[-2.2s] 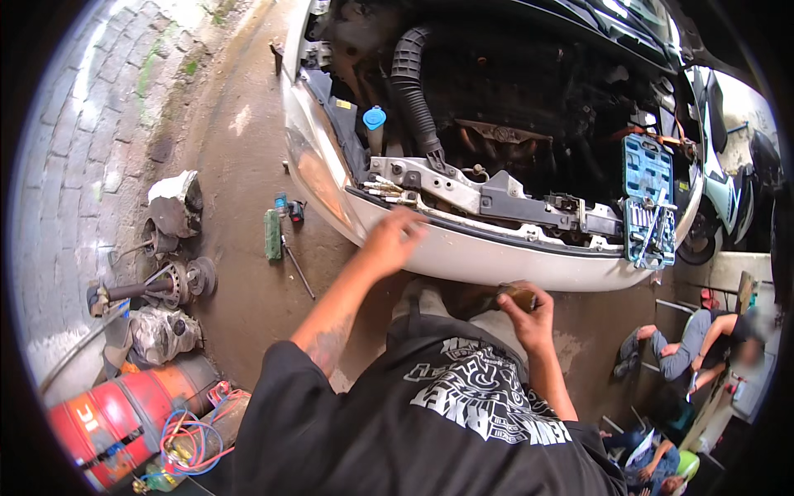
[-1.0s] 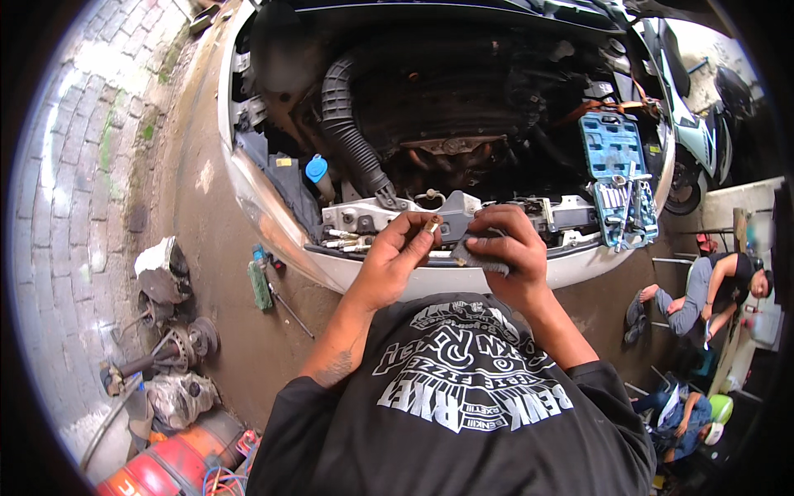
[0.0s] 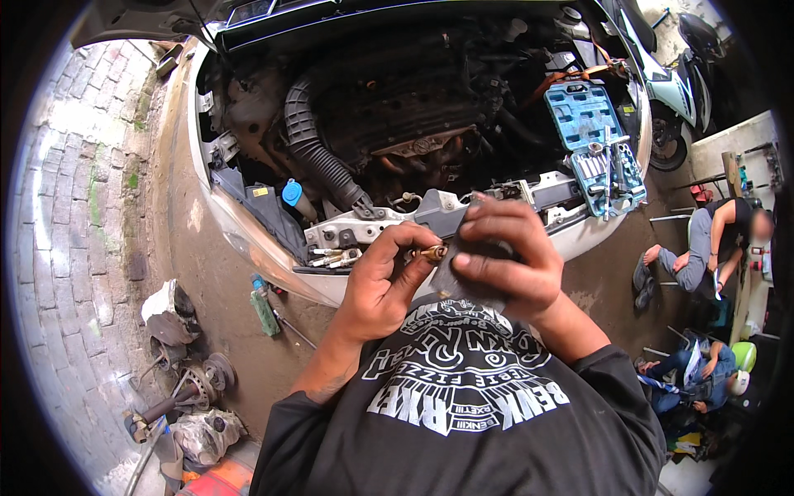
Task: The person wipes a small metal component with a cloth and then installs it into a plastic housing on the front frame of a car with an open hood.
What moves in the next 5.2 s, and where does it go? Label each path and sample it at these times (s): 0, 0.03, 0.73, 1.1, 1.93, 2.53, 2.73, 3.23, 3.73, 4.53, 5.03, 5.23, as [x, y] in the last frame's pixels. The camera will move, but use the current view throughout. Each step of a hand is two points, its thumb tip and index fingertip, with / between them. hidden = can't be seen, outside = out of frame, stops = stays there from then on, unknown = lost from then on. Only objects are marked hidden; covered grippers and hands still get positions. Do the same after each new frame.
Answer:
spark plug: [429, 253] [428, 255] [411, 271] [390, 292] [429, 266] [430, 292] [423, 283] [419, 280] [417, 279] [423, 274] [419, 269] [418, 268]
folded dark gray sandpaper: [469, 270] [469, 275] [531, 228] [570, 340] [489, 294] [489, 312] [493, 272] [483, 265] [483, 249] [464, 295] [459, 294] [457, 293]
left hand: [432, 261]/[433, 242] [431, 262]/[432, 243] [410, 277]/[412, 259] [420, 300]/[415, 287] [418, 263]/[437, 255] [437, 302]/[439, 282] [431, 295]/[433, 276] [426, 288]/[427, 272] [424, 289]/[424, 273] [421, 279]/[432, 262] [422, 277]/[426, 258] [420, 278]/[421, 258]
right hand: [455, 284]/[456, 257] [456, 285]/[455, 258] [500, 239]/[504, 221] [550, 355]/[550, 340] [473, 310]/[472, 283] [478, 321]/[476, 295] [476, 297]/[477, 266] [473, 290]/[473, 259] [474, 280]/[473, 246] [456, 308]/[454, 281] [461, 306]/[453, 277] [459, 302]/[452, 271]

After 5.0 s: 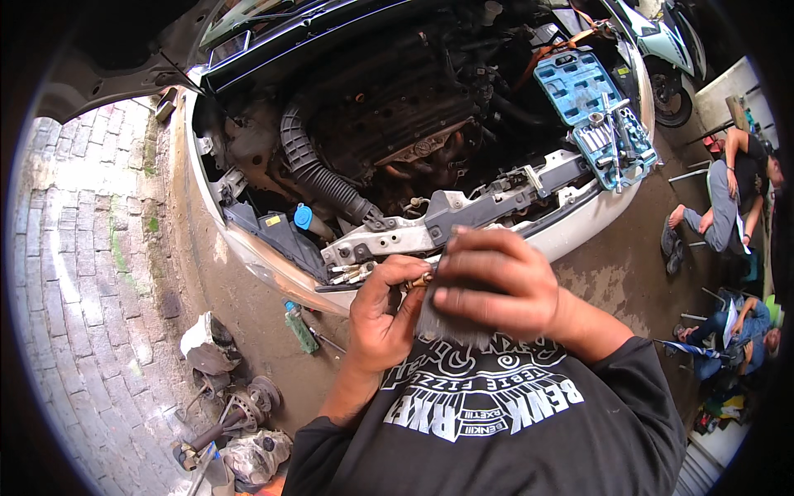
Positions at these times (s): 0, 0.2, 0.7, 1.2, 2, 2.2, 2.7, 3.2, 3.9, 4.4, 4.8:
spark plug: [418, 280] [419, 278] [419, 267] [427, 278] [430, 288] [432, 288] [423, 295] [422, 290] [422, 286] stops
folded dark gray sandpaper: [457, 301] [455, 301] [456, 265] [474, 279] [486, 259] [496, 240] [469, 307] [470, 300] [463, 308] [469, 297] [465, 287]
left hand: [423, 287]/[423, 268] [423, 287]/[419, 269] [426, 282]/[417, 266] [430, 290]/[431, 270] [435, 297]/[435, 279] [437, 297]/[435, 278] [436, 304]/[430, 278] [435, 302]/[425, 282] [428, 291]/[423, 273] stops
right hand: [463, 312]/[445, 287] [461, 308]/[444, 281] [462, 281]/[450, 257] [481, 275]/[463, 258] [479, 270]/[470, 251] [480, 261]/[472, 239] [463, 313]/[451, 294] [471, 306]/[457, 288] [464, 312]/[445, 293] [461, 298]/[450, 277] [459, 304]/[443, 278]

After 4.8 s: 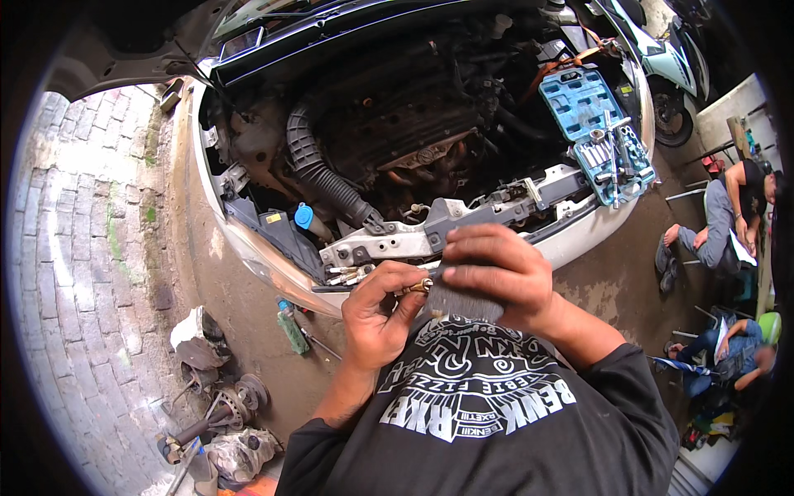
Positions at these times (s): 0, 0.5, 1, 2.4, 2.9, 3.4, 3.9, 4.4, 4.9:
spark plug: [419, 286] [422, 288] [419, 284] [433, 287] [400, 288] [413, 288] [426, 276] [434, 293] [429, 294]
folded dark gray sandpaper: [466, 291] [457, 315] [451, 310] [482, 265] [477, 238] [466, 267] [494, 278] [468, 307] [473, 306]
left hand: [426, 295]/[424, 276] [420, 290]/[423, 277] [415, 286]/[420, 272] [461, 299]/[449, 267] [442, 284]/[427, 257] [439, 279]/[433, 271] [428, 286]/[427, 264] [431, 299]/[433, 278] [426, 301]/[429, 282]
right hand: [459, 309]/[446, 282] [459, 313]/[443, 289] [454, 300]/[439, 281] [484, 273]/[466, 256] [479, 244]/[475, 233] [476, 287]/[469, 251] [478, 292]/[472, 278] [460, 340]/[451, 326] [469, 318]/[459, 299]

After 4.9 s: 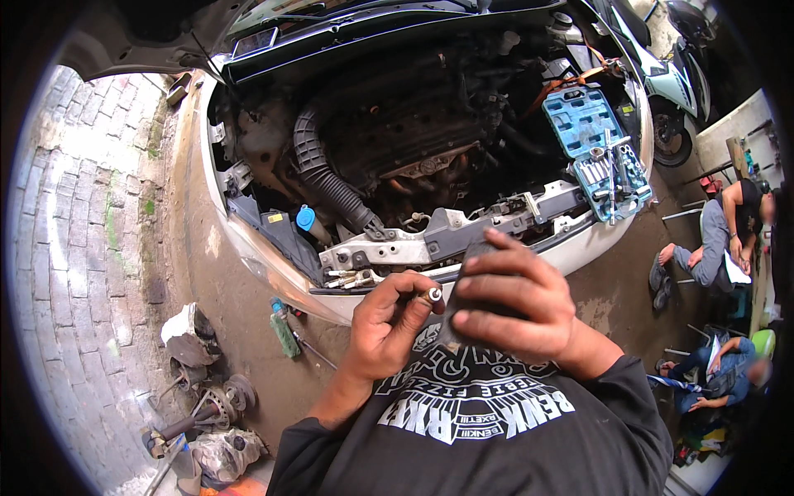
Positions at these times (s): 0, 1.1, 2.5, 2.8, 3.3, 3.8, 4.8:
spark plug: [431, 295] [432, 290] [387, 283] [406, 267] [402, 274] [423, 279] [428, 273]
folded dark gray sandpaper: [474, 306] [472, 291] [436, 250] [458, 246] [445, 254] [452, 260] [466, 272]
left hand: [427, 301]/[431, 283] [432, 296]/[432, 278] [393, 284]/[395, 270] [406, 270]/[406, 260] [398, 276]/[407, 262] [418, 288]/[422, 268] [428, 285]/[428, 267]
right hand: [469, 318]/[461, 298] [465, 318]/[452, 295] [448, 312]/[439, 292] [448, 294]/[449, 272] [453, 284]/[457, 268] [460, 310]/[454, 289] [466, 289]/[463, 272]

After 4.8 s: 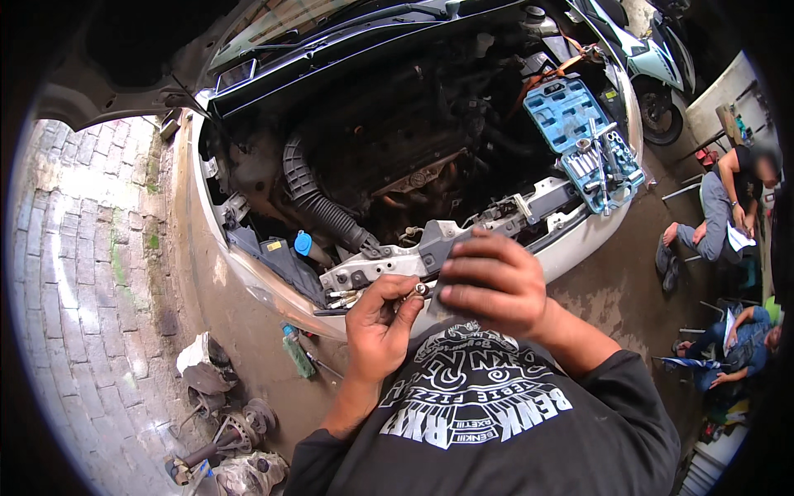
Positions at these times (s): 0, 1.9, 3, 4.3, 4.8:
spark plug: [417, 290] [410, 286] [407, 311] [412, 321] [409, 308]
folded dark gray sandpaper: [449, 288] [440, 282] [465, 256] [450, 320] [446, 298]
left hand: [418, 302]/[416, 285] [412, 299]/[412, 282] [404, 316]/[413, 303] [421, 330]/[418, 308] [416, 318]/[414, 299]
right hand: [453, 304]/[446, 289] [442, 299]/[429, 286] [468, 260]/[451, 245] [448, 352]/[433, 340] [442, 333]/[430, 318]

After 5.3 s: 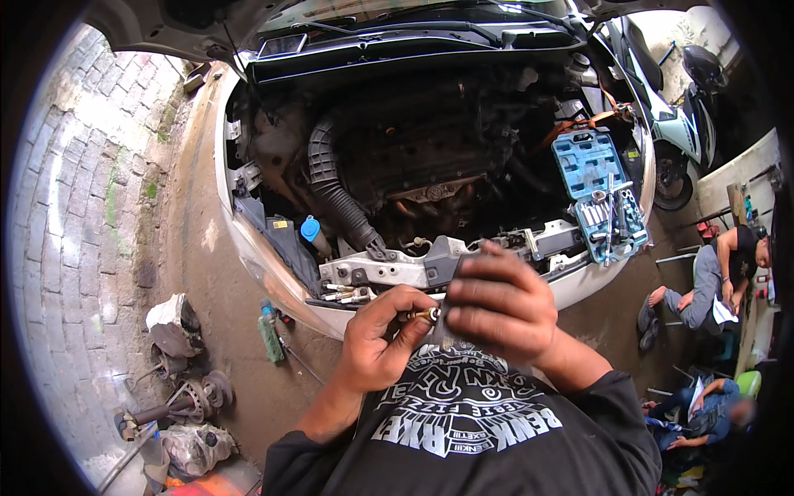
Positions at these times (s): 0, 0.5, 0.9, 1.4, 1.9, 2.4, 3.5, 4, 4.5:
folded dark gray sandpaper: [466, 310] [465, 267] [479, 274] [460, 317] [461, 318] [453, 321] [457, 306] stops
right hand: [452, 333]/[450, 312] [462, 279]/[455, 264] [472, 272]/[466, 258] [455, 338]/[448, 313] [446, 329]/[448, 311] [444, 336]/[443, 319] [448, 322]/[445, 305] [446, 328]/[442, 312] [447, 322]/[444, 305]

